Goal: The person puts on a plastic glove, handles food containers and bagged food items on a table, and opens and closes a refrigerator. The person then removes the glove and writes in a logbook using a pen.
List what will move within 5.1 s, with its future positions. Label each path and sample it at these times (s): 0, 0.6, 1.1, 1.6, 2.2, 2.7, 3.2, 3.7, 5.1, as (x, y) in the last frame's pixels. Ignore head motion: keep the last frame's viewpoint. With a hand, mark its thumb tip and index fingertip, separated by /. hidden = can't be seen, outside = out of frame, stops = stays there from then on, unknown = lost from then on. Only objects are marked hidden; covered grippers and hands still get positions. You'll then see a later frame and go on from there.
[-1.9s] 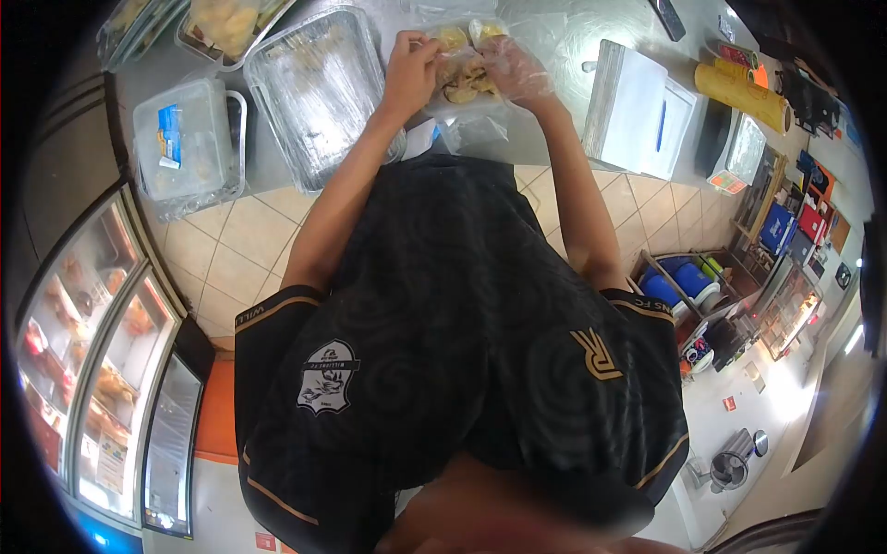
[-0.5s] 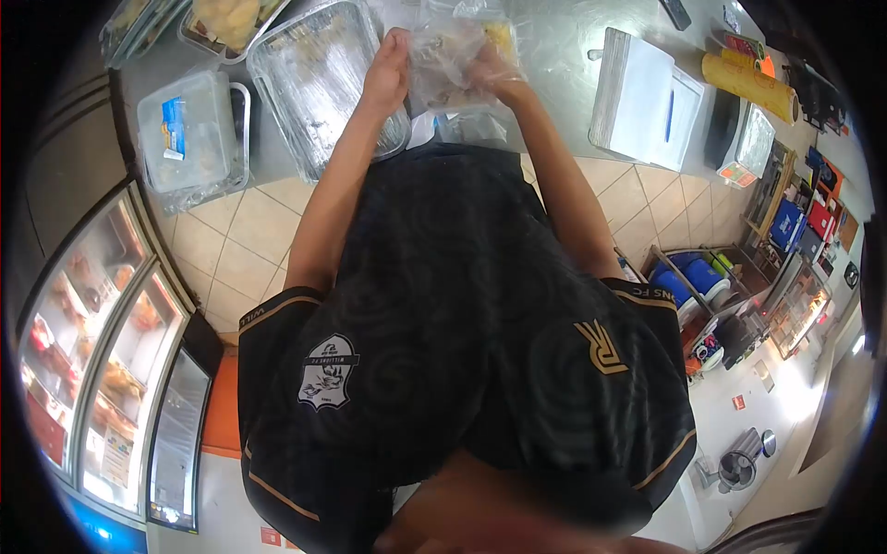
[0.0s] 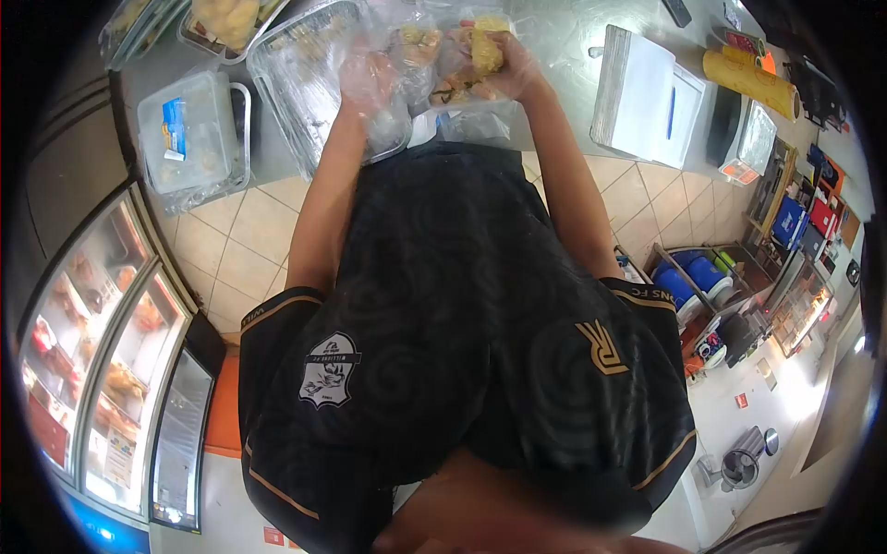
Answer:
clear plastic bag of yellow food: (450, 62) (460, 56) (452, 49) (450, 45) (478, 60) stops
clear disposable plastic glove: (513, 66) (491, 64) (494, 63) (500, 66) (540, 60) (533, 78) (553, 65) (548, 66) (535, 118)
left hand: (358, 47)/(377, 42) (433, 58)/(422, 30) (457, 69)/(437, 15) (442, 67)/(417, 19) (468, 90)/(449, 36) (477, 93)/(474, 38) (460, 121)/(459, 53) (443, 53)/(435, 28) (467, 75)/(483, 55)
right hand: (484, 36)/(463, 28) (450, 37)/(445, 33) (462, 42)/(455, 32) (458, 60)/(451, 36) (507, 41)/(506, 29) (496, 69)/(510, 50) (536, 45)/(542, 40) (528, 53)/(537, 44) (513, 97)/(526, 77)

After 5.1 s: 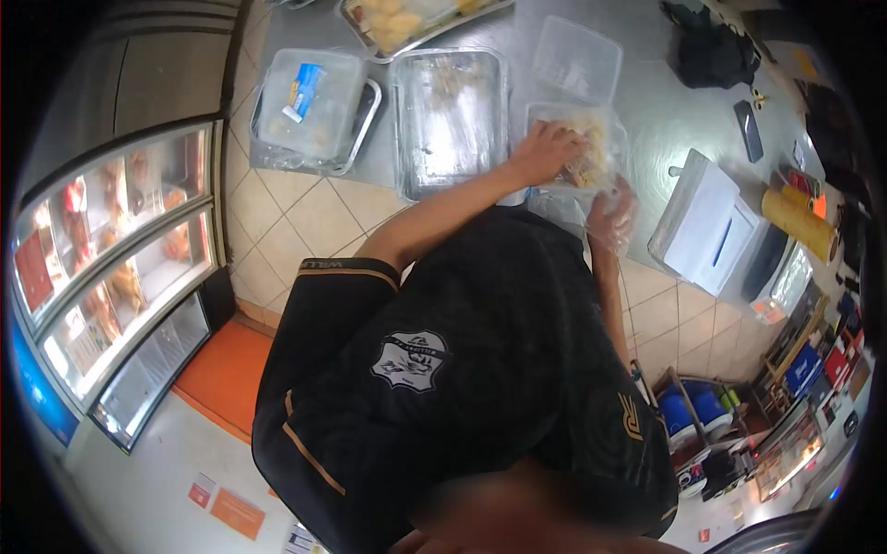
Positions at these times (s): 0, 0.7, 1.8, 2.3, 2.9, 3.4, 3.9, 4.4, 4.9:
plain steel refrigerator door: hidden hidden (107, 141) (107, 141) (107, 141) (107, 141) (107, 141) hidden (68, 134)
clear disposable plastic glove: (611, 216) (598, 204) (608, 175) (174, 185) (139, 85) hidden hidden hidden hidden
left hand: (567, 160)/(586, 147) (572, 162)/(585, 144) (560, 175)/(558, 148) (227, 230)/(212, 211) (146, 113)/(144, 112) (112, 91)/(111, 87) (95, 70)/(95, 68) unknown
right hand: (599, 193)/(614, 179) (583, 178)/(580, 166) (581, 145)/(610, 125) (157, 216)/(182, 117) (136, 70)/(136, 60) unknown

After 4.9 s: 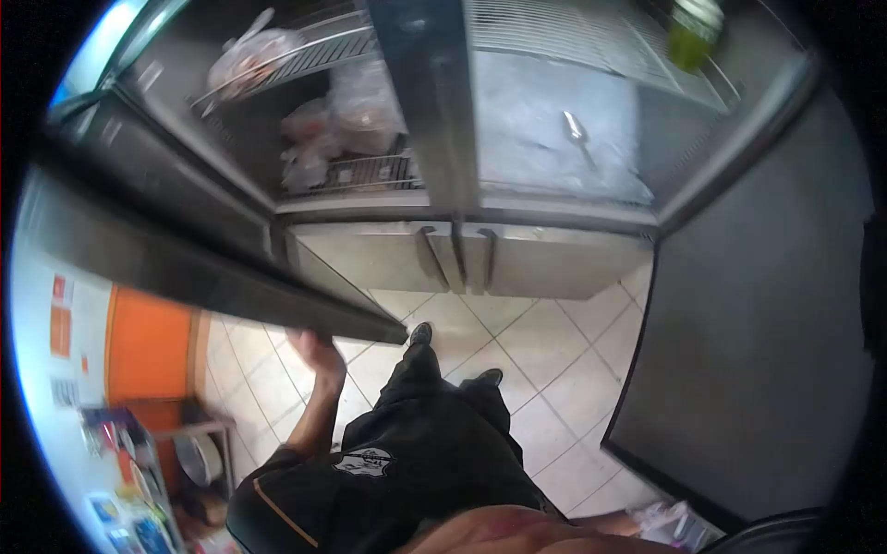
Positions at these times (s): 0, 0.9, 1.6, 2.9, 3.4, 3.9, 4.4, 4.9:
steel refrigerator door with sticker: (755, 319) (505, 231) (555, 217) (298, 435) (298, 435) (298, 435) hidden hidden
plain steel refrigerator door: (194, 256) (207, 240) (351, 155) (170, 360) (170, 360) (170, 360) hidden hidden
clear disposable plastic glove: (668, 524) (539, 337) (470, 209) (177, 501) (189, 538) outside outside outside
left hand: (301, 332)/(293, 299) (298, 350)/(291, 326) (394, 156)/(384, 132) (173, 493)/(174, 495) (186, 538)/(187, 541) outside outside outside
right hand: (668, 438)/(680, 443) (508, 305)/(552, 277) (459, 181)/(478, 174) (177, 513)/(184, 514) (197, 543)/(202, 546) outside outside outside

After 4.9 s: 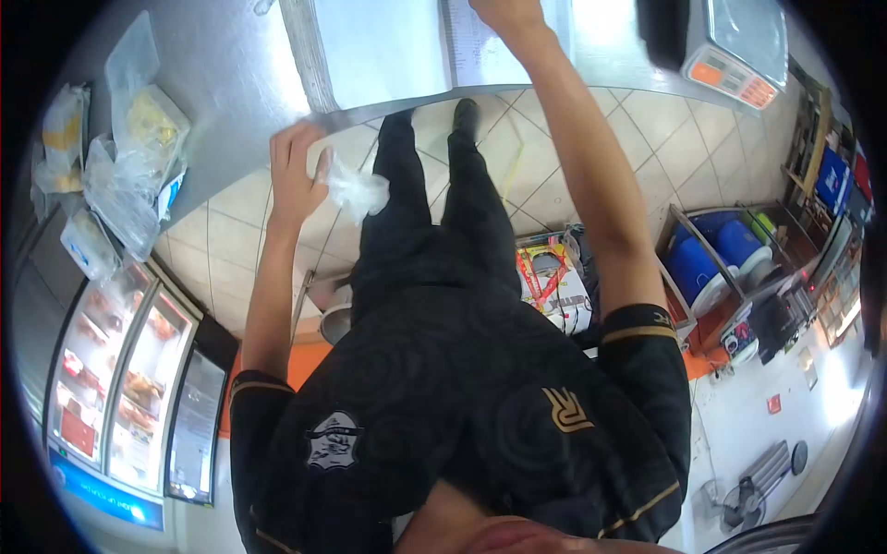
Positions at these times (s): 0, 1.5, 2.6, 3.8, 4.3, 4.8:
clear plastic bag of yellow food: (150, 127) (150, 127) (150, 127) (150, 127) (150, 127) (139, 143)
clear disposable plastic glove: (355, 190) (374, 139) (381, 130) (359, 149) (300, 181) (135, 24)
left hand: (330, 147)/(325, 132) (359, 107)/(347, 77) (362, 104)/(346, 74) (345, 117)/(347, 80) (267, 166)/(254, 145) (140, 163)/(115, 150)
right hand: outside (549, 31)/(562, 30) (547, 28)/(557, 31) (560, 20)/(562, 10) (323, 185)/(294, 152) (136, 38)/(133, 10)

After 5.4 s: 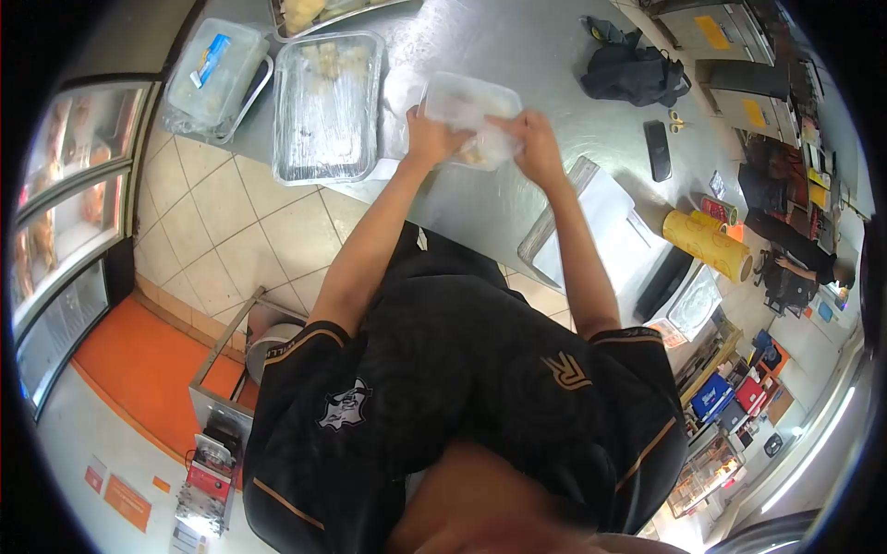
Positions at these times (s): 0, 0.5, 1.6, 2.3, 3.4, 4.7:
clear plastic food container: (468, 136) (469, 125) (463, 137) (472, 134) (493, 108) (495, 111)
translucent plastic container lid: (471, 111) (471, 118) (458, 133) (463, 133) (488, 108) (496, 106)
clear plastic packet with blue label: (402, 181) (402, 181) (417, 194) (411, 192) (404, 163) (485, 121)
clear disposable plastic glove: (489, 113) (468, 182) (478, 103) (422, 147) (473, 105) (487, 120)
left hand: (468, 131)/(464, 109) (445, 108)/(436, 79) (429, 199)/(423, 194) (425, 195)/(418, 196) (409, 132)/(412, 125) (486, 91)/(494, 70)
right hand: (523, 142)/(491, 114) (495, 180)/(468, 155) (481, 121)/(492, 88) (438, 157)/(426, 119) (474, 117)/(472, 88) (491, 130)/(512, 95)

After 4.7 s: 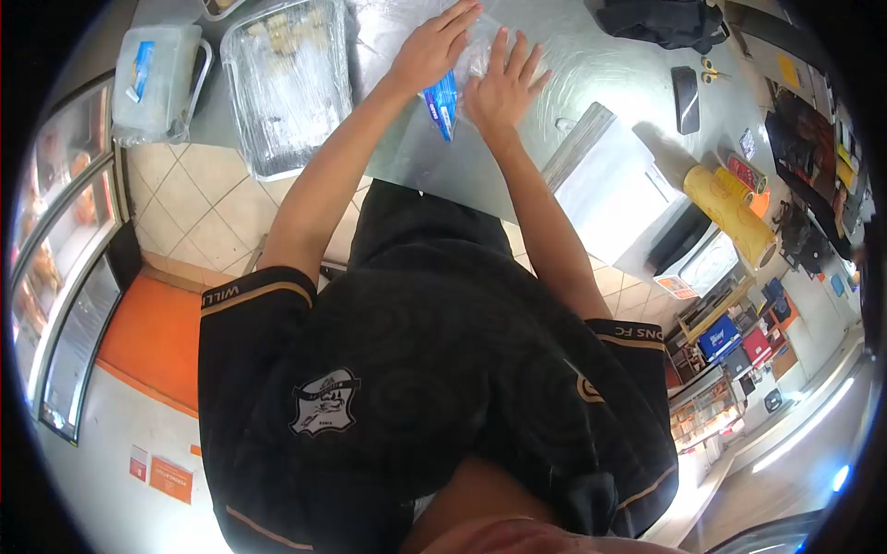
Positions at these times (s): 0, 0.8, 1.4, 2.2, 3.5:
clear plastic food container: (485, 53) (512, 26) outside stops
translucent plastic container lid: (485, 50) (510, 24) outside stops
metal tray covered in plastic wrap: (288, 86) (288, 86) (300, 88) (312, 86) (310, 86)
clear disposable plastic glove: (474, 66) (432, 61) (393, 59) (291, 62) (263, 57)
left hand: (467, 35)/(478, 8) (490, 44)/(488, 9) (325, 68)/(275, 44) (287, 81)/(265, 61) (288, 84)/(267, 62)
right hand: (480, 77)/(505, 35) (498, 46)/(524, 11) (413, 65)/(385, 38) (309, 65)/(285, 37) (279, 67)/(271, 32)

